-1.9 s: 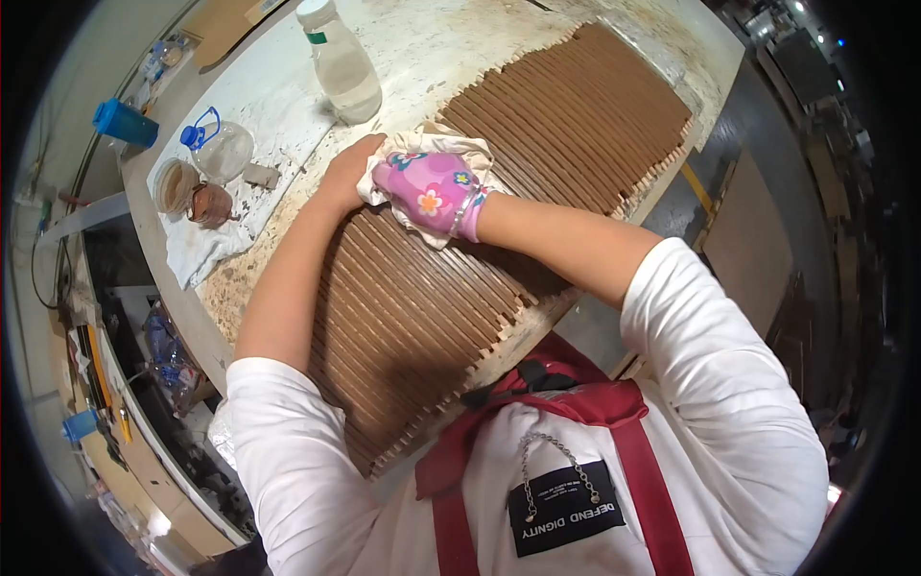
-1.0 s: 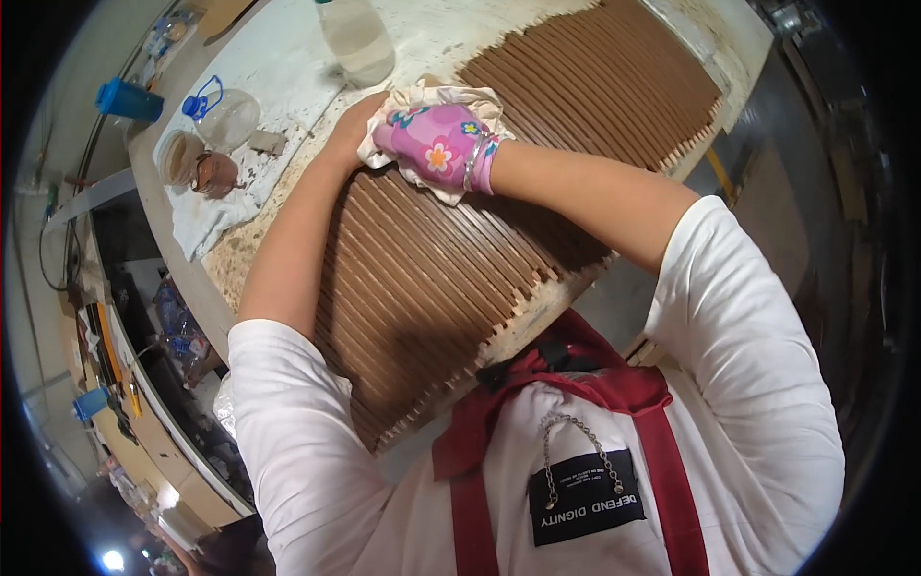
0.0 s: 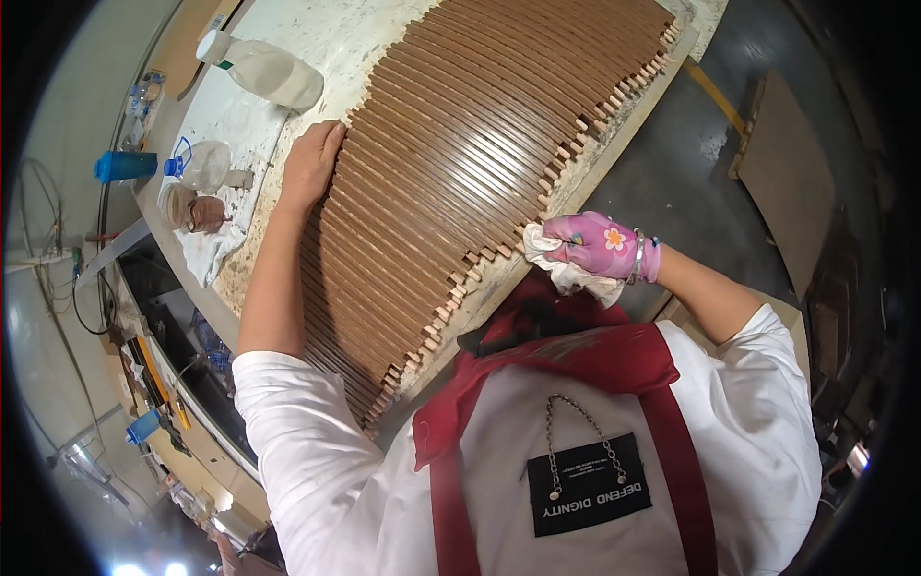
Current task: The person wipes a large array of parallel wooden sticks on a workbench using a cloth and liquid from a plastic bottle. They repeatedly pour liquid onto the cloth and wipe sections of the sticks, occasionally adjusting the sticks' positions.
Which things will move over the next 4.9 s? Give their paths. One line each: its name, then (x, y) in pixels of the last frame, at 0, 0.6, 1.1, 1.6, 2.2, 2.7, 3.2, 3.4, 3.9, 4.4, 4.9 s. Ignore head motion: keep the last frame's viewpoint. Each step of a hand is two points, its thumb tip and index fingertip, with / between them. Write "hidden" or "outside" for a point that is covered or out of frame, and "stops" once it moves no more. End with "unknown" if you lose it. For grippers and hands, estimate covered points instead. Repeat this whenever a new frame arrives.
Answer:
stained white cloth: (564, 264) (391, 138) (412, 207) (471, 255) (379, 193) (368, 205) (320, 213) (357, 253) (335, 116) (376, 139) (404, 168)
left hand: (340, 127)/(340, 128) (334, 156)/(326, 129) (331, 153)/(330, 131) (338, 149)/(334, 129) (519, 226)/(502, 178) (528, 216)/(508, 171) (512, 245)/(471, 197) (505, 245)/(463, 199) (380, 314)/(350, 292) (467, 314)/(391, 283) (439, 366)/(390, 372)
right hand: (553, 259)/(548, 249) (371, 165)/(383, 159) (406, 233)/(400, 232) (467, 290)/(453, 275) (395, 211)/(375, 218) (397, 236)/(386, 226) (308, 242)/(321, 243) (346, 276)/(344, 267) (311, 127)/(305, 119) (363, 156)/(350, 144) (404, 179)/(377, 168)

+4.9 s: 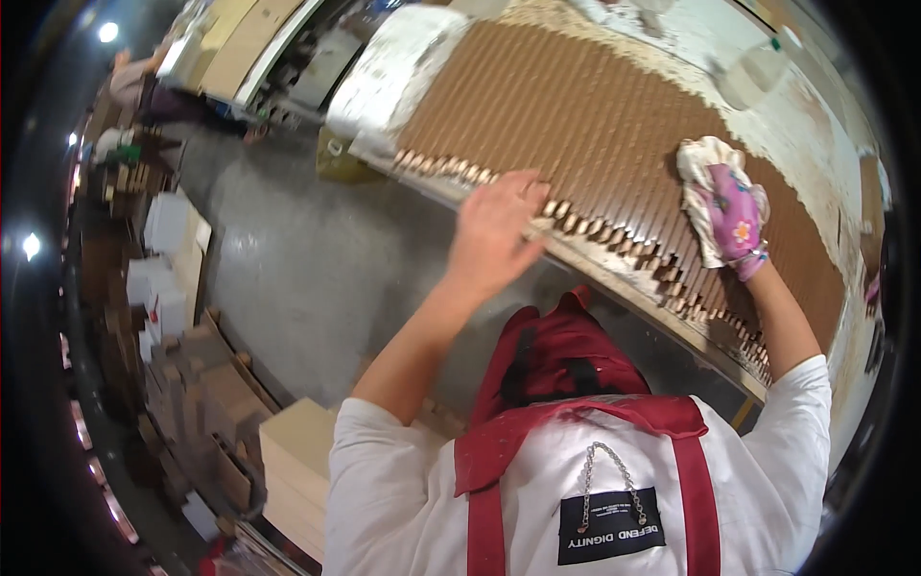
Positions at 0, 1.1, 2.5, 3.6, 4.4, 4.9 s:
stained white cloth: (711, 190) (712, 175) (602, 69) (749, 106) (773, 35) (779, 132)
left hand: (540, 239)/(535, 184) (537, 237)/(543, 215) (566, 198)/(535, 134) (530, 139)/(524, 88) (705, 76)/(710, 57) (708, 57)/(755, 55)
right hand: (702, 189)/(708, 165) (713, 163)/(715, 144) (586, 65)/(586, 59) (777, 81)/(739, 69) (751, 36)/(766, 24) (799, 131)/(789, 121)

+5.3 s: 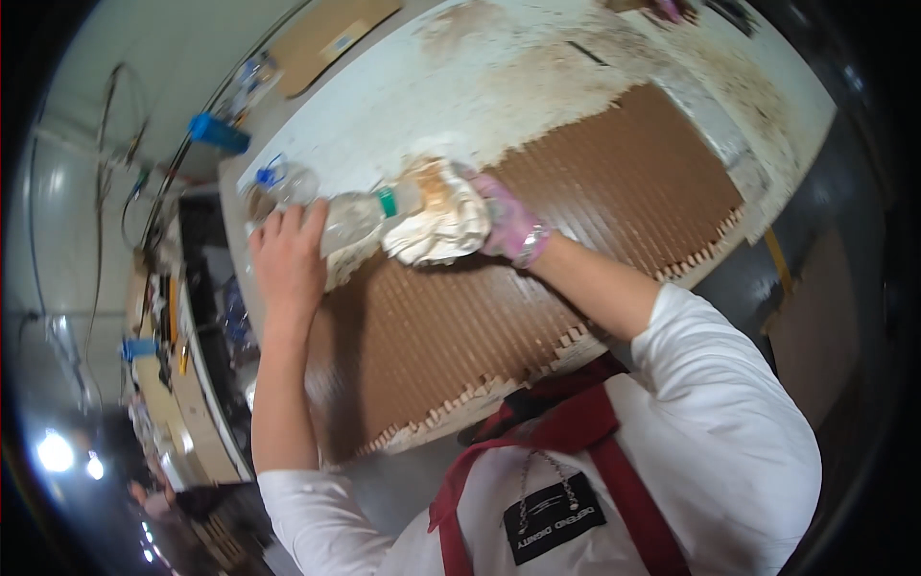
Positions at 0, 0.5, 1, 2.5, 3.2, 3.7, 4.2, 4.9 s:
stained white cloth: (436, 210) (444, 225) (443, 225) (347, 369) (349, 312) (338, 315) (316, 271) (334, 314)
clear plastic bottle with white cap and green label: (343, 220) (338, 235) (349, 222) (391, 150) stops
left hand: (303, 241)/(320, 203) (301, 246)/(323, 210) (313, 227)/(335, 198) (417, 428)/(393, 408) (435, 419)/(408, 399) (436, 415)/(409, 397) (432, 420)/(402, 401) (407, 427)/(365, 421)
right hand: (449, 174)/(423, 176) (463, 184)/(437, 187) (463, 178)/(440, 186) (359, 356)/(359, 344) (343, 319)/(346, 313) (339, 324)/(334, 322) (312, 286)/(313, 276) (335, 334)/(335, 327)

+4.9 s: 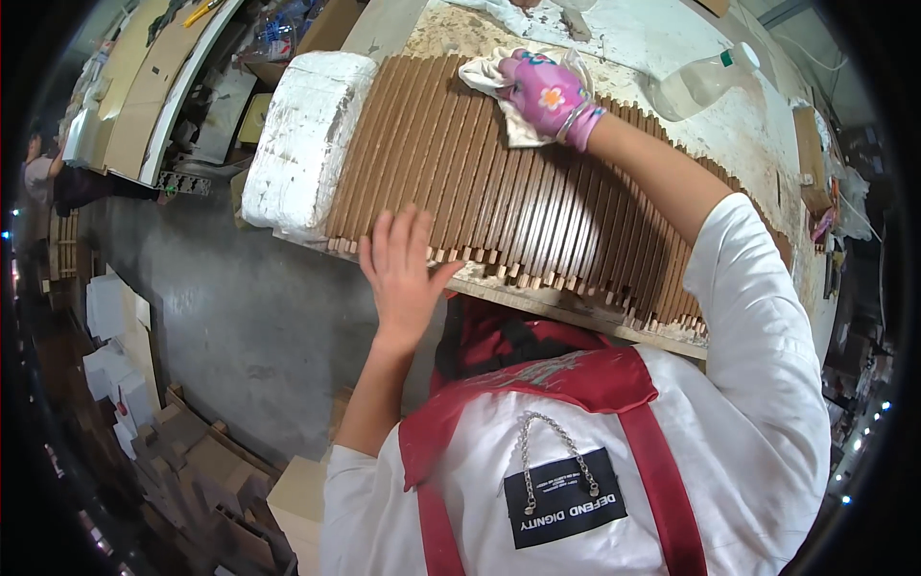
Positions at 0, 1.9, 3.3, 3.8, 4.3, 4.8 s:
stained white cloth: (515, 95) (405, 90) (428, 74) (402, 90) (452, 42) (409, 68)
left hand: (461, 265)/(429, 218) (415, 254)/(375, 216) (413, 250)/(373, 220) (412, 255)/(384, 224) (382, 263)/(352, 236) (363, 247)/(332, 246)
right hand: (492, 109)/(493, 103) (398, 96)/(395, 86) (421, 100)/(416, 81) (407, 111)/(393, 134) (427, 36)/(429, 23) (381, 61)/(388, 53)

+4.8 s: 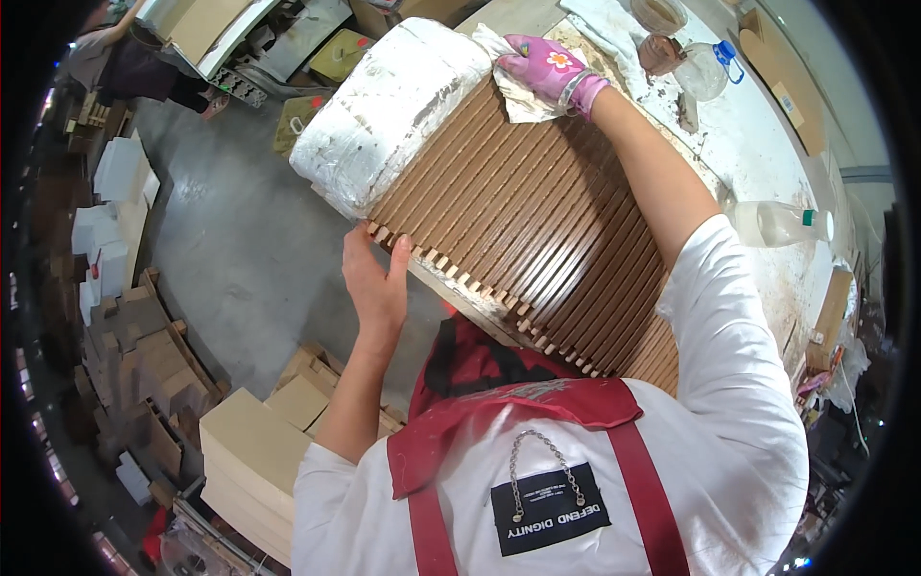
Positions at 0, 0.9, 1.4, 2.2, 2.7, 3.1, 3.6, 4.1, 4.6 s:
stained white cloth: (521, 79) (531, 91) (458, 171) (476, 182) (488, 132) (525, 127) (632, 58) (569, 96) (508, 136)
small bunch of brown wooden sticks: (432, 154) (444, 165) (401, 221) (401, 215) (424, 186) (432, 184) (457, 157) (454, 161) (423, 193)
left hand: (404, 240)/(372, 224) (408, 230)/(395, 210) (424, 219)/(407, 203) (425, 224)/(405, 203) (422, 235)/(404, 201) (426, 235)/(407, 204) (424, 230)/(406, 194) (420, 245)/(406, 210) (423, 242)/(410, 208)
right hand: (498, 61)/(506, 54) (525, 68)/(527, 56) (449, 190)/(443, 156) (460, 201)/(462, 197) (466, 138)/(479, 112) (486, 142)/(484, 130) (611, 43)/(607, 34) (552, 82)/(553, 66) (484, 167)/(479, 149)

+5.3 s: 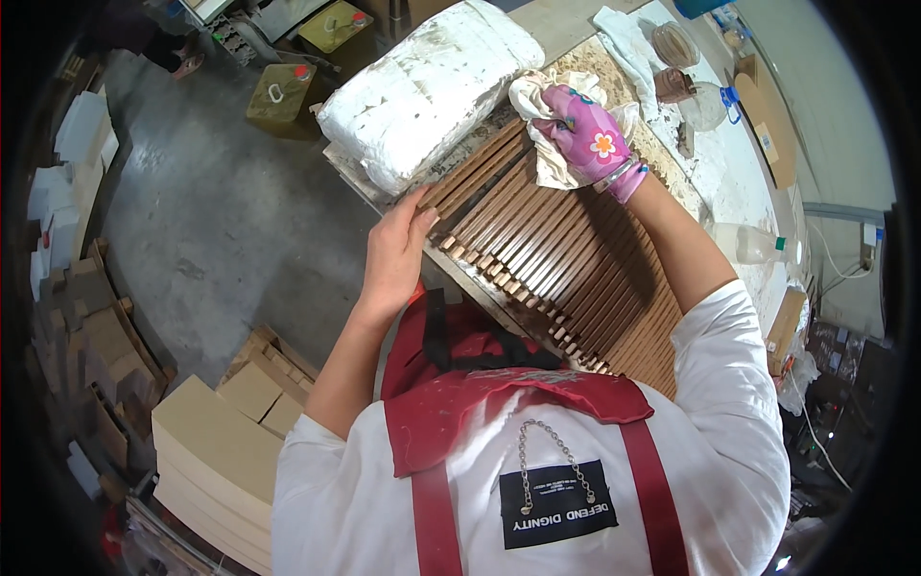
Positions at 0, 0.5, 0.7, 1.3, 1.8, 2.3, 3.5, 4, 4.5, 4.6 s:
stained white cloth: (558, 127) (453, 193) (512, 150) (494, 170) (610, 90) (614, 155) (546, 133) (522, 151) (579, 117) (522, 149)
small bunch of brown wooden sticks: (475, 167) (521, 99) (442, 184) (434, 201) (494, 140) (499, 147) (475, 167) (456, 187) (497, 156) (460, 189)
left hand: (428, 211)/(422, 187) (420, 217)/(422, 196) (434, 207)/(428, 184) (431, 218)/(428, 194) (428, 215)/(426, 183) (455, 209)/(444, 180) (455, 208)/(437, 174) (451, 210)/(436, 179) (458, 211)/(444, 175) (452, 218)/(438, 186)
right hand: (542, 124)/(540, 99) (445, 212)/(440, 191) (478, 170)/(481, 158) (471, 186)/(470, 161) (606, 75)/(602, 63) (616, 137)/(620, 125) (515, 149)/(517, 129) (489, 185)/(485, 160) (563, 112)/(564, 101) (500, 172)/(499, 156)

